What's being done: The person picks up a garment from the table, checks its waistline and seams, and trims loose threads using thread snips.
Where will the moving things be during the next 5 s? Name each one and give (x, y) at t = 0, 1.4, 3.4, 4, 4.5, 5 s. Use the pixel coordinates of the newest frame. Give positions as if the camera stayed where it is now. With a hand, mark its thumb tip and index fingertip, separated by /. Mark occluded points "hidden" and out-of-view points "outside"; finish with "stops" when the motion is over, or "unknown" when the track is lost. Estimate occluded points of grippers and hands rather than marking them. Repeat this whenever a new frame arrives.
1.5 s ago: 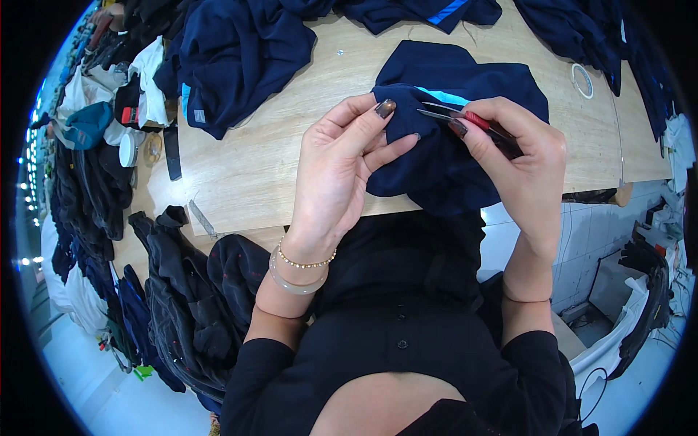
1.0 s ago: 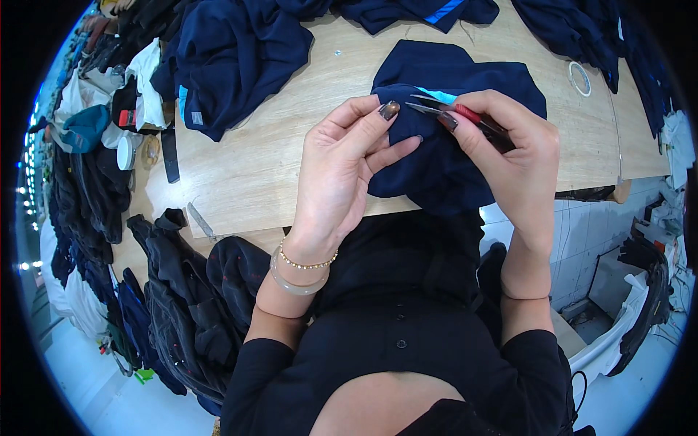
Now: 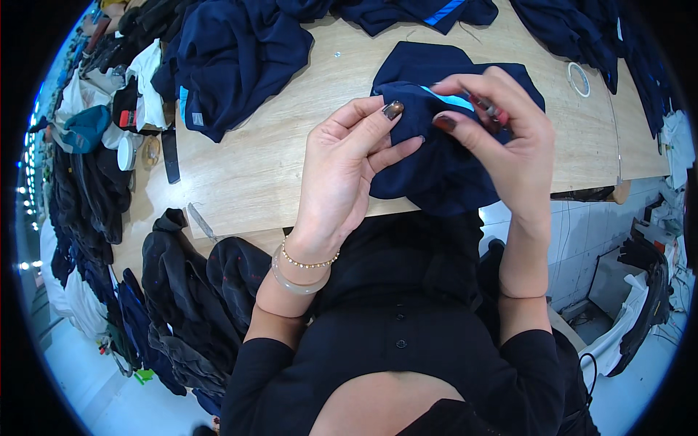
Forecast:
red and black thread snips: (491, 111) (474, 133) (472, 138) (472, 138) (470, 130) (498, 116)
right hand: (453, 120)/(448, 99) (462, 136)/(466, 136) (461, 142)/(465, 144) (460, 141)/(468, 142) (455, 137)/(455, 137) (493, 125)/(482, 118)

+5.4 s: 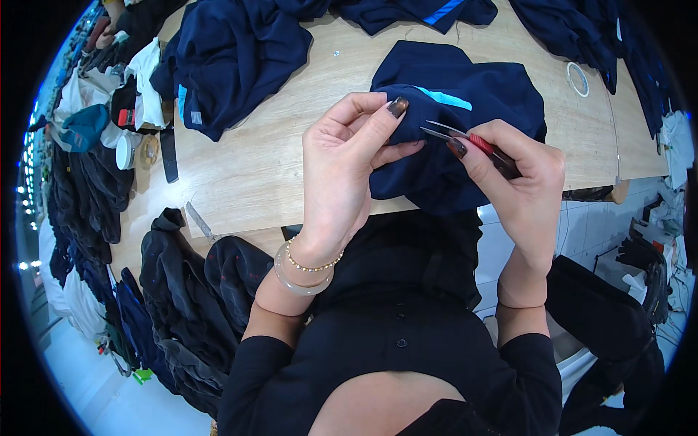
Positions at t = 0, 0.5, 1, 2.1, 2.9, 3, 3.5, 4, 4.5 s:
navy garment with light blue stripe: (442, 142) (442, 141) (442, 140) (449, 120) (441, 143) (444, 139) (451, 123) stops

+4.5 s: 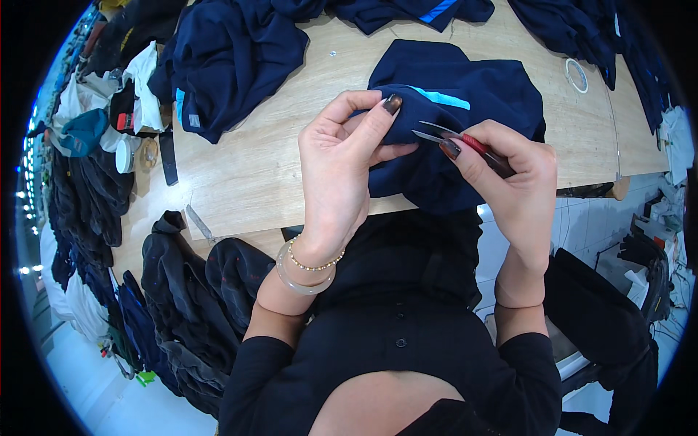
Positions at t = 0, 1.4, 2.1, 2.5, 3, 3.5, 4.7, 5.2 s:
navy garment with light blue stripe: (447, 120) (452, 121) (448, 118) (449, 120) (450, 119) (451, 119) (448, 142) (447, 139)
red and black thread snips: (465, 142) (476, 149) (471, 141) (480, 147) (473, 150) (469, 144) (479, 136) (476, 132)
right hand: (451, 148)/(455, 149) (465, 154)/(468, 153) (457, 149)/(456, 147) (470, 151)/(470, 150) (463, 153)/(465, 153) (455, 151)/(455, 148) (469, 140)/(473, 142) (465, 138)/(468, 138)

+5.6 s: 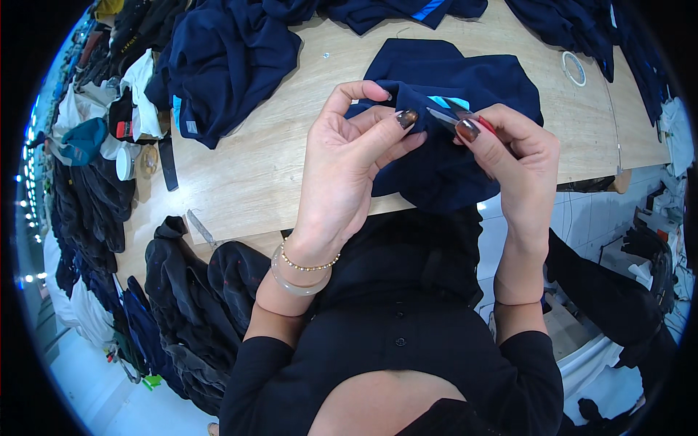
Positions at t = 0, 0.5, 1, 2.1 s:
red and black thread snips: (476, 122) (502, 119) (497, 98) (477, 124)
right hand: (464, 128)/(457, 128) (467, 130)/(473, 106) (458, 103)/(456, 95) (462, 137)/(478, 115)

